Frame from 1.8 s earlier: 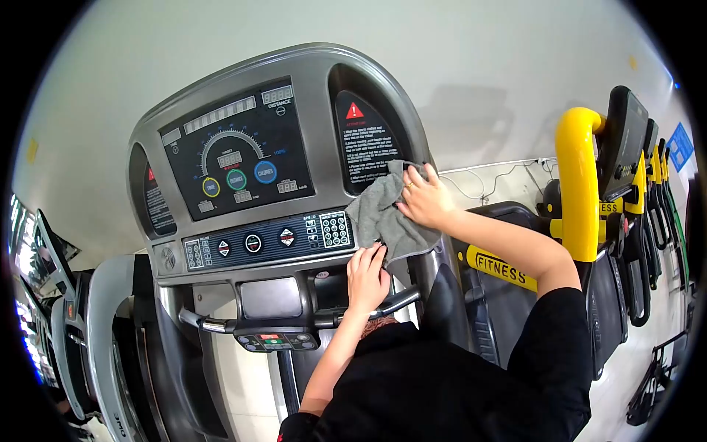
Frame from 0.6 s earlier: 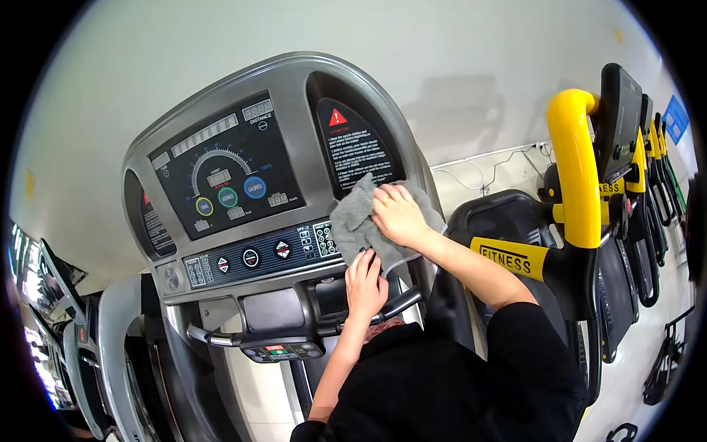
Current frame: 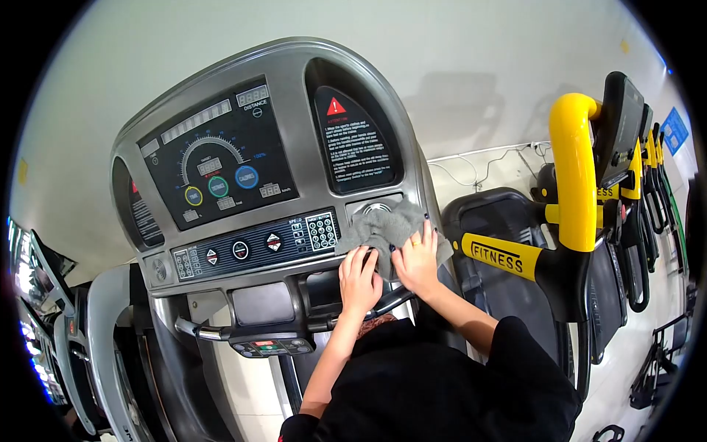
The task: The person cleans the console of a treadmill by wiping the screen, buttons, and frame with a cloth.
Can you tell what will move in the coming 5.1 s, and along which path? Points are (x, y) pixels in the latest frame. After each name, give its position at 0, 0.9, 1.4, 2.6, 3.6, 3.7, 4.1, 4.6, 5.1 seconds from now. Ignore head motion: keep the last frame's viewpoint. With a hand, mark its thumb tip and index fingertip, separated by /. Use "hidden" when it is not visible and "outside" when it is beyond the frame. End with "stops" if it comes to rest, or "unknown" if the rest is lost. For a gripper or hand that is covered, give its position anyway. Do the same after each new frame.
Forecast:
grey cleaning cloth: (392, 234) (380, 233) (382, 243) (377, 237) (377, 226) (373, 226) (374, 227) (395, 229) (390, 226)
left hand: (374, 274)/(375, 251) (376, 279)/(372, 255) (377, 279)/(374, 261) (354, 286)/(353, 270) (365, 281)/(362, 256) (364, 280)/(360, 256) (364, 280)/(361, 260) stops
right hand: (394, 251)/(406, 242) (353, 247)/(362, 233) (366, 262)/(363, 244) (373, 257)/(382, 251) (368, 238)/(370, 229) (362, 240)/(366, 232) (367, 241)/(371, 225) (392, 233)/(403, 218) (373, 233)/(391, 218)

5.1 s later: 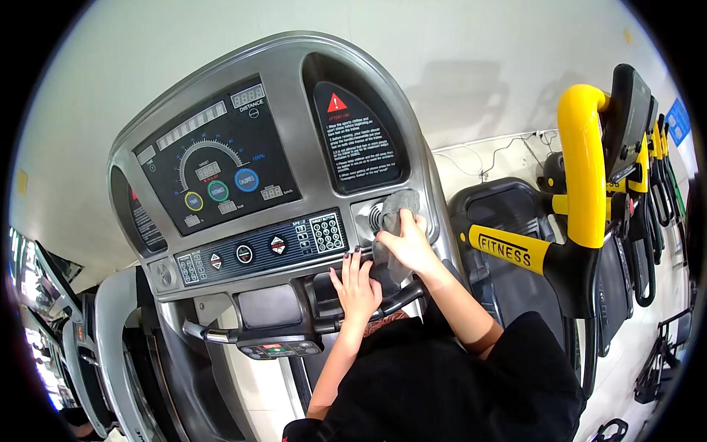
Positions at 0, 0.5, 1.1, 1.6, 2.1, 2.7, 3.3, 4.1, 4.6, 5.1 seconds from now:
grey cleaning cloth: (397, 227) (406, 256) (393, 255) (375, 250) (377, 249) (382, 268) (380, 265) (381, 252) (394, 249) (368, 233)
right hand: (380, 234)/(398, 217) (398, 272)/(412, 252) (384, 253)/(386, 244) (379, 243)/(373, 234) (387, 238)/(381, 222) (403, 233)/(398, 215) (397, 235)/(402, 221) (376, 258)/(367, 235) (400, 232)/(386, 215) (369, 240)/(351, 224)

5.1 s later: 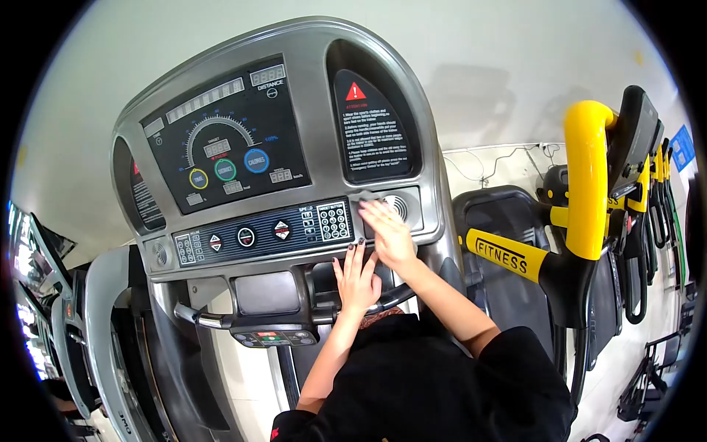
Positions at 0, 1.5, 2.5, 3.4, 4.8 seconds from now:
grey cleaning cloth: (376, 224) (323, 204) (327, 203) (349, 225) (321, 233)
left hand: (373, 275)/(374, 252) (336, 290)/(325, 257) (331, 295)/(321, 255) (331, 295)/(327, 259) (332, 297)/(328, 261)
right hand: (375, 232)/(360, 214) (323, 224)/(309, 193) (324, 217)/(311, 182) (342, 227)/(339, 196) (310, 237)/(311, 222)

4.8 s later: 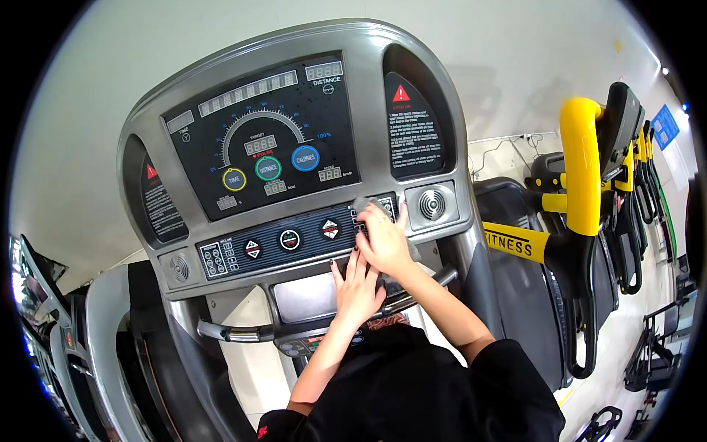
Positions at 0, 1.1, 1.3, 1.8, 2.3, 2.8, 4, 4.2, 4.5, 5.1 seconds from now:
grey cleaning cloth: (373, 229) (389, 235) (378, 241) (398, 249) (402, 259) (407, 261) (410, 258) (407, 256) (395, 248) (358, 235)
left hand: (381, 291)/(377, 256) (381, 289)/(378, 258) (382, 289)/(377, 261) (381, 289)/(379, 263) (382, 290)/(380, 266) (381, 289)/(382, 266) (381, 288)/(381, 267) (381, 288)/(381, 266) (382, 288)/(377, 259) (371, 283)/(365, 273)
right hand: (362, 234)/(362, 218) (374, 241)/(372, 217) (373, 250)/(364, 230) (388, 248)/(385, 225) (395, 254)/(395, 232) (402, 258)/(403, 236) (411, 248)/(420, 223) (397, 255)/(404, 227) (383, 250)/(387, 221) (347, 244)/(342, 212)

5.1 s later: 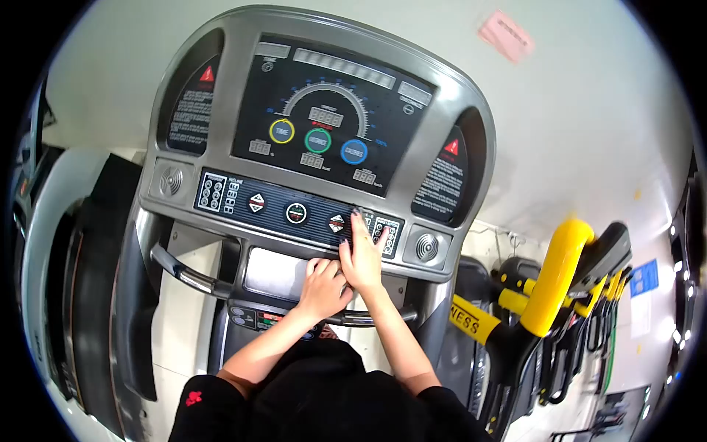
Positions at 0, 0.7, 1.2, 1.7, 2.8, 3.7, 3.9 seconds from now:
grey cleaning cloth: (360, 241) (356, 236) (292, 239) (305, 252) (318, 252) (308, 235) (313, 240)
left hand: (349, 288)/(348, 277) (342, 267)/(329, 263) (261, 233)/(259, 234) (270, 225)/(269, 224) (280, 236)/(280, 207) (314, 284)/(326, 256) (315, 284)/(329, 254)
right hand: (347, 244)/(358, 214) (361, 238)/(378, 204) (334, 234)/(350, 212) (353, 258)/(354, 233) (385, 235)/(392, 228) (325, 234)/(340, 217) (341, 235)/(354, 220)

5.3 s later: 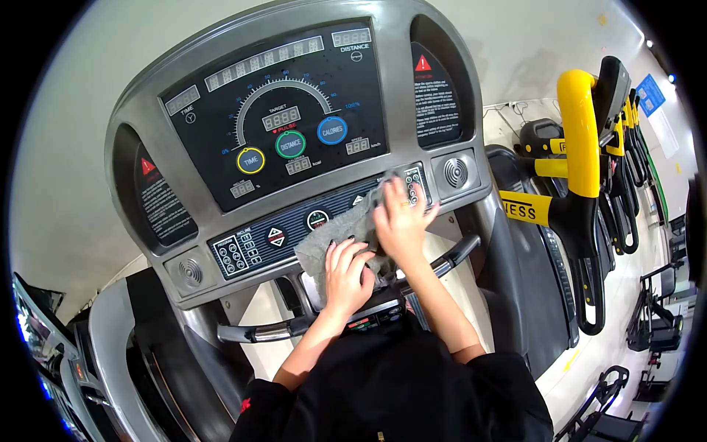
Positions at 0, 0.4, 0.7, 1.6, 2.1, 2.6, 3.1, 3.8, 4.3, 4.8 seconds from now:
grey cleaning cloth: (350, 233) (357, 230) (344, 236) (355, 233) (357, 232) (352, 237) (365, 234) (363, 239) (356, 246) (352, 244)
right hand: (373, 213)/(382, 188) (391, 208)/(402, 184) (364, 234)/(369, 205) (375, 231)/(383, 202) (385, 224)/(399, 195) (378, 241)/(386, 214) (406, 232)/(417, 210) (404, 228)/(406, 216) (372, 251)/(375, 231) (373, 255)/(381, 225)

